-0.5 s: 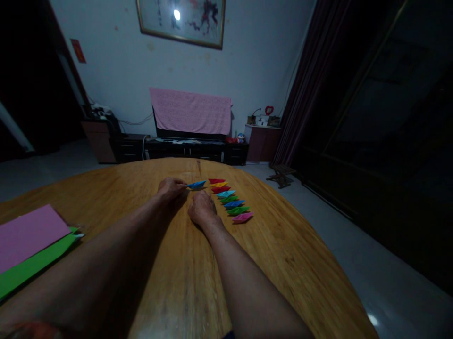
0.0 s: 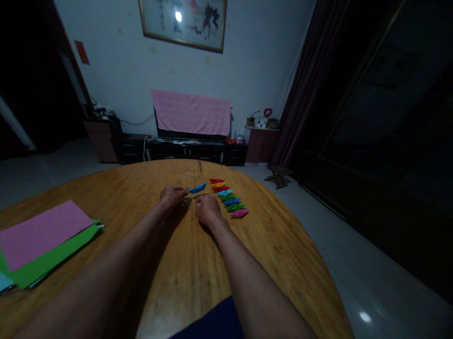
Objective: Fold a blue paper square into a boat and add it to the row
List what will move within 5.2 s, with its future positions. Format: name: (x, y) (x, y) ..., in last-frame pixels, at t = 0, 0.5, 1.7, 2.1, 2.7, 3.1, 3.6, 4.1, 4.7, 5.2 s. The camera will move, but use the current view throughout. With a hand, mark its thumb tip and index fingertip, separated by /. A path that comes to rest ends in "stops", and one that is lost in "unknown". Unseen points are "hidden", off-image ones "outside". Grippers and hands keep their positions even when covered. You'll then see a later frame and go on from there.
blue paper boat: (197, 189) (205, 203) (210, 215) (221, 218) (236, 221) (239, 221) (241, 221) stops
right hand: (200, 205)/(197, 204) (215, 208)/(209, 201) (225, 209)/(222, 206) (237, 213)/(235, 210) (250, 215)/(247, 212) (253, 214)/(251, 210) (255, 214)/(254, 209) stops

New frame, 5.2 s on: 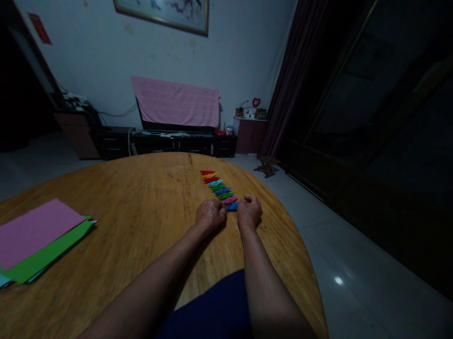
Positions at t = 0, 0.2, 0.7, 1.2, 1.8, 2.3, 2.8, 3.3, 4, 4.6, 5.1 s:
pink paper square: (34, 231) (34, 231) (34, 231) (34, 231) (34, 231) (34, 231) (33, 225) (36, 223) (131, 201) (140, 204) (143, 203)
left hand: (223, 210)/(224, 213) (223, 210)/(224, 212) (214, 205)/(219, 202) unknown
right hand: (245, 201)/(244, 196) (245, 201)/(244, 196) (239, 194)/(234, 189) (187, 208)/(181, 207) (152, 207)/(148, 208) (136, 215)/(130, 213) (123, 220)/(116, 220) (123, 219)/(116, 219) (152, 210)/(141, 210) (160, 207)/(149, 208) (164, 204)/(155, 204)

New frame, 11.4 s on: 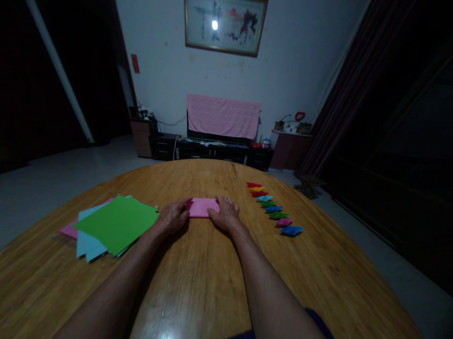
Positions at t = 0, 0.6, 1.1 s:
left hand: (187, 211)/(191, 198) (191, 207)/(185, 188) (193, 202)/(193, 199)
right hand: (210, 209)/(216, 197) (213, 206)/(209, 194) (211, 199)/(213, 190)

